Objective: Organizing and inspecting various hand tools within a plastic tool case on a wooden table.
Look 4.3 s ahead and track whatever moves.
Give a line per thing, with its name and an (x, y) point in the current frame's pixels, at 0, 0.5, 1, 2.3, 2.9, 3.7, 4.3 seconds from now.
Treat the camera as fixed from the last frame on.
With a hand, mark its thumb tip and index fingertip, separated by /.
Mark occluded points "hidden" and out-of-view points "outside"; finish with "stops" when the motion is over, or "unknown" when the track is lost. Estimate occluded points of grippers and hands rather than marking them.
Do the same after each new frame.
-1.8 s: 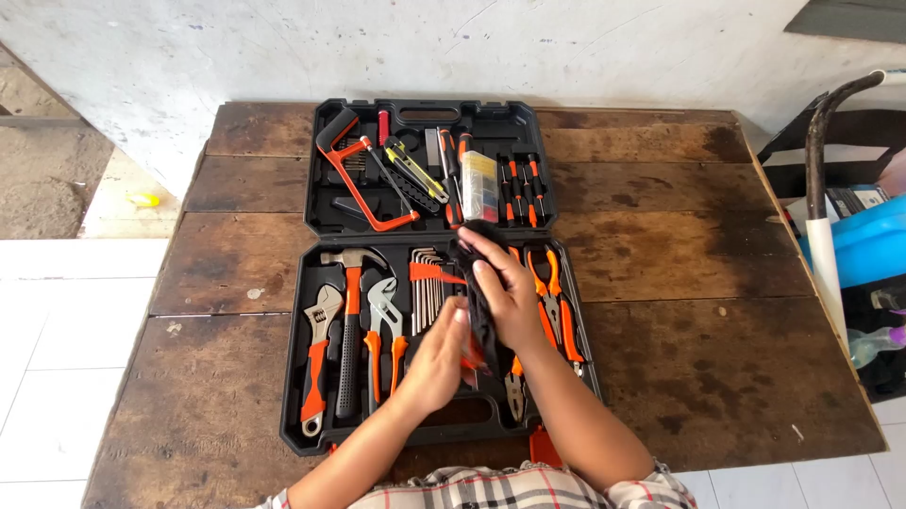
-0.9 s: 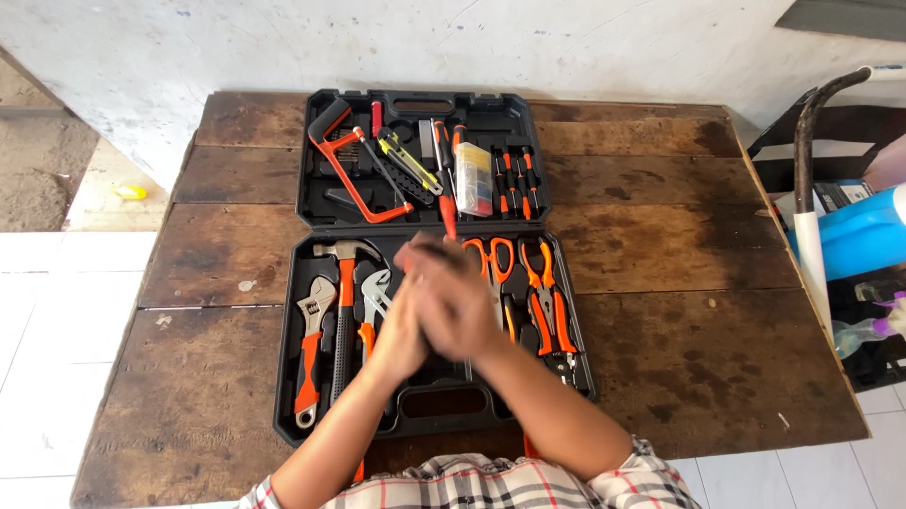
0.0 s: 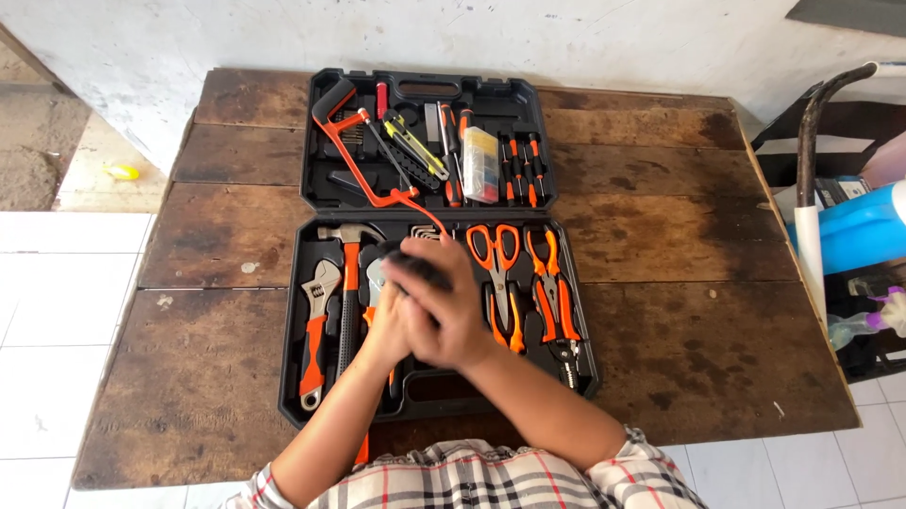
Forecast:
black cloth: (419, 269) (443, 261) (422, 299) (462, 235) (419, 250) hidden hidden
left hand: (415, 273)/(427, 250) (435, 270)/(435, 268) (447, 317)/(450, 308) (417, 278)/(450, 272) (406, 271)/(440, 272) (409, 280)/(431, 270) (405, 267)/(440, 265)
right hand: (412, 298)/(393, 264) (467, 265)/(469, 222) (426, 314)/(404, 303) (458, 254)/(442, 228) (414, 289)/(399, 281) (420, 281)/(398, 266) (440, 269)/(427, 228)

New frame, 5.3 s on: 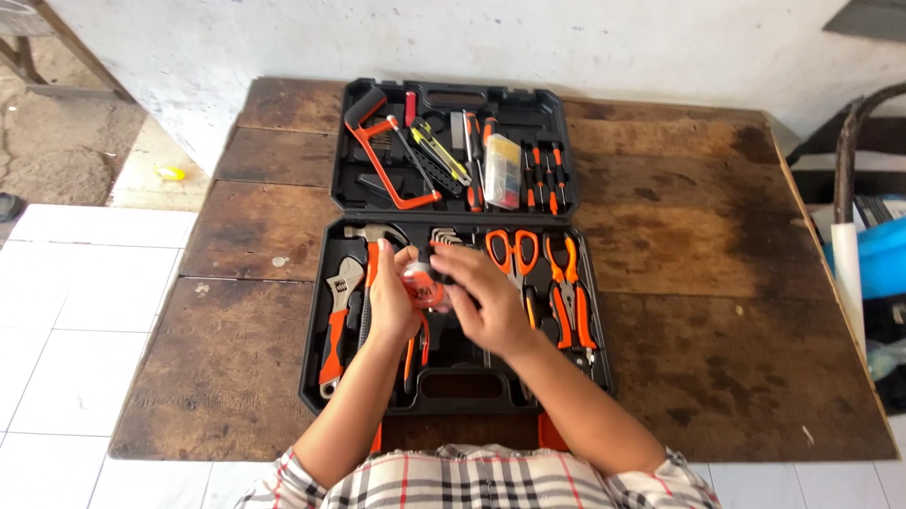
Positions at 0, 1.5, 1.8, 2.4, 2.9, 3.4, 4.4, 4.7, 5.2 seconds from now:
orange tape measure: (422, 284) (481, 288) (463, 271) (444, 268) (465, 309) (455, 328) (465, 333) stops
black cloth: (443, 263) (515, 279) (498, 295) (462, 250) (508, 281) (510, 312) (492, 327) (485, 323) (488, 313)
left hand: (384, 244)/(429, 252) (491, 299)/(493, 282) (471, 279)/(472, 273) (450, 269)/(457, 255) (460, 320)/(465, 295) (443, 338)/(468, 308) (449, 354)/(446, 308) (445, 348)/(445, 311) (448, 335)/(446, 313)
right hand: (445, 287)/(428, 268) (546, 218)/(519, 245) (505, 256)/(504, 275) (462, 255)/(451, 232) (491, 283)/(480, 271) (479, 327)/(462, 297) (474, 357)/(485, 319) (477, 350)/(477, 311) (478, 334)/(483, 305)

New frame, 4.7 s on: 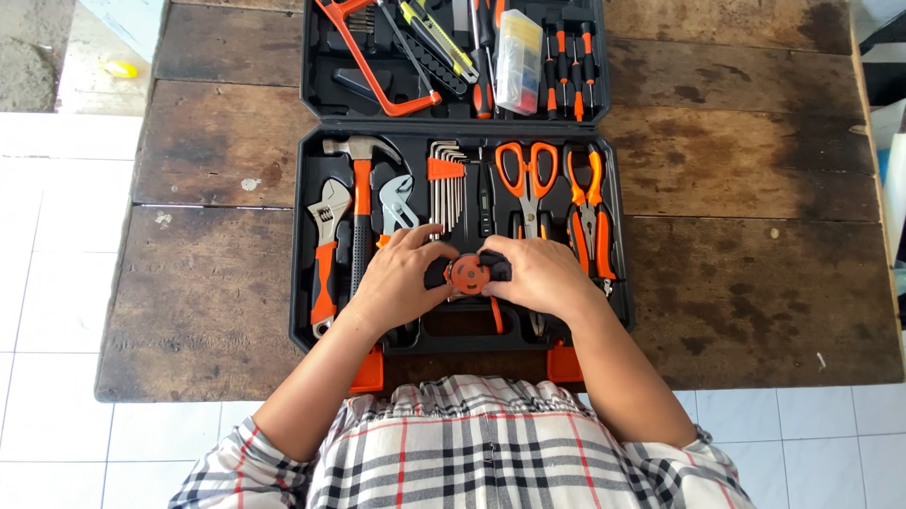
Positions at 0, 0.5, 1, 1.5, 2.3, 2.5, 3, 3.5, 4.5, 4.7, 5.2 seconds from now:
black cloth: (497, 266) (500, 253) (538, 231) (545, 195) (565, 166) (586, 136) (596, 128) (541, 107) (503, 89) (458, 132) (493, 115)
orange-handled scissors: (527, 189) (527, 189) (527, 189) (527, 189) (527, 189) (547, 169) (552, 157) (514, 138) (476, 152) (477, 158) (479, 169)
left hand: (452, 294)/(451, 253) (455, 279)/(453, 254) (478, 289)/(491, 265) (491, 255)/(490, 243) (506, 150)/(500, 127) (505, 151)/(495, 123) (528, 137)/(531, 132) (475, 121)/(497, 90) (460, 128)/(498, 148) (463, 142)/(484, 171) (472, 141)/(503, 168)
right hand: (488, 296)/(488, 252) (489, 278)/(494, 242) (515, 251)/(519, 234) (527, 203)/(531, 193) (550, 144)/(548, 135) (584, 96)/(581, 85) (620, 80)/(617, 66) (527, 98)/(528, 60) (494, 91)/(494, 82) (442, 132)/(445, 116) (479, 98)/(482, 88)

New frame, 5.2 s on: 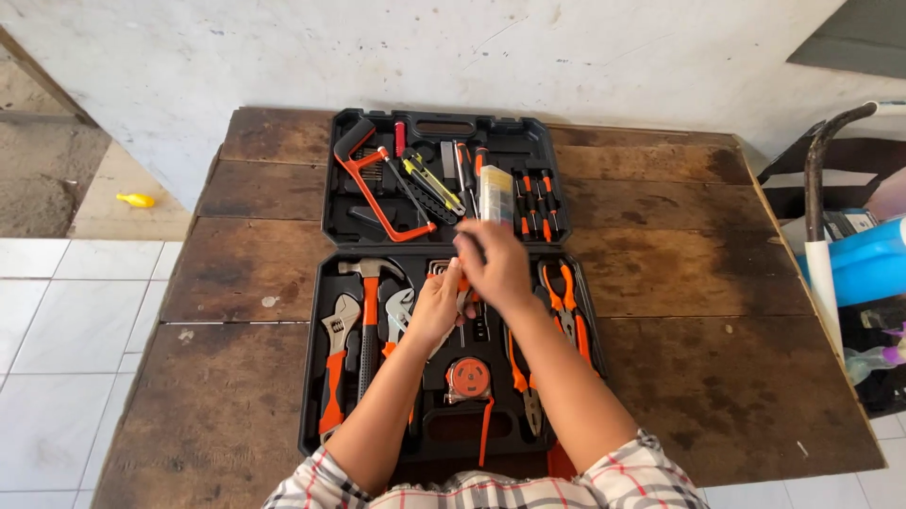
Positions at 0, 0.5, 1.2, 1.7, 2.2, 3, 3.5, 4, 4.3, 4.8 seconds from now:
black cloth: (471, 245) (504, 221) (443, 271) (478, 236) (519, 206) (508, 254) (500, 246) (502, 223) (472, 245) (520, 206)
orange-handled scissors: (463, 286) (474, 277) (467, 277) (462, 277) (471, 278) (482, 260) (501, 223) (485, 256) (487, 258) (491, 260)
left hand: (456, 262)/(484, 282) (454, 263)/(479, 274) (457, 270)/(472, 286) (453, 263)/(481, 274) (445, 259)/(474, 264) (479, 268)/(493, 289) (494, 263)/(504, 285) (486, 268)/(478, 300) stops
right hand: (460, 234)/(462, 226) (495, 209)/(491, 207) (439, 256)/(442, 250) (469, 226)/(466, 219) (516, 191)/(506, 193) (512, 208)/(501, 200) (497, 234)/(509, 221) (489, 214)/(491, 202) (469, 235)/(469, 223) (506, 195)/(512, 187)

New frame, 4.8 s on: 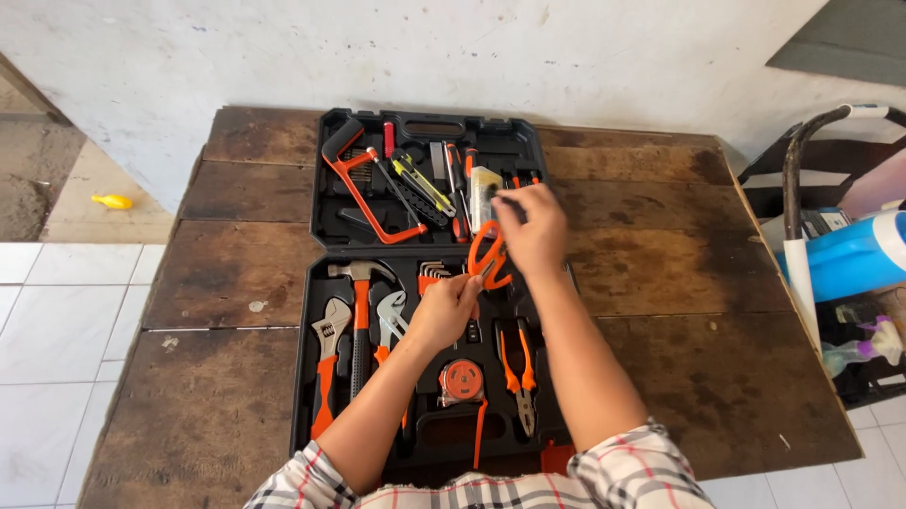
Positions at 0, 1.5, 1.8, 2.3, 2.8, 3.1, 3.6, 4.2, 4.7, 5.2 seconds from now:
black cloth: (511, 212) (521, 198) (495, 227) (460, 263) (462, 275) (435, 293) (466, 259) (427, 285) (477, 274) (475, 253)
orange-handled scissors: (483, 269) (459, 242) (446, 236) (431, 232) (444, 237) (437, 238) (441, 243) (426, 237) (430, 232) (453, 241)
left hand: (479, 276)/(476, 307) (449, 259)/(452, 290) (441, 256)/(450, 285) (425, 249)/(434, 271) (401, 249)/(440, 274) (390, 251)/(446, 247) (398, 253)/(453, 268) (387, 245)/(437, 254) (405, 240)/(425, 268) (449, 262)/(459, 251)
right hand: (496, 202)/(503, 193) (502, 200)/(505, 188) (478, 221)/(483, 207) (450, 260)/(447, 241) (445, 277)/(436, 259) (435, 292)/(425, 274) (446, 269)/(437, 247) (431, 294)/(418, 269) (458, 265)/(452, 253) (465, 249)/(460, 234)

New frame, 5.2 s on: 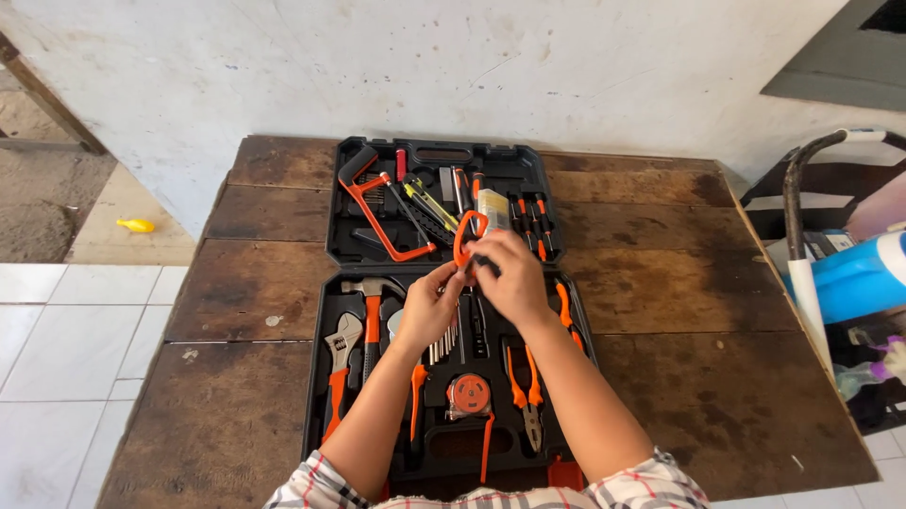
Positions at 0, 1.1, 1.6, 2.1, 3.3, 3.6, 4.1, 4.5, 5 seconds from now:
black cloth: (486, 264) (463, 291) (474, 255) (485, 265) (511, 239) (493, 267) (506, 285) (515, 259) (536, 263)
orange-handled scissors: (464, 253) (440, 240) (459, 242) (475, 256) (476, 251) (479, 239) (487, 257) (488, 264) (467, 248)
left hand: (460, 273)/(470, 263) (404, 251)/(446, 255) (452, 264)/(473, 266) (469, 278)/(479, 276) (477, 276)/(481, 270) (464, 266)/(470, 250) (481, 283)/(485, 269) (479, 283)/(481, 277) (455, 266)/(464, 259)
right hand: (476, 261)/(471, 245) (446, 288)/(441, 277) (461, 253)/(457, 239) (476, 270)/(482, 246) (495, 230)/(499, 224) (468, 260)/(467, 251) (504, 233)/(506, 228) (502, 236)/(505, 235) (518, 247)/(524, 240)

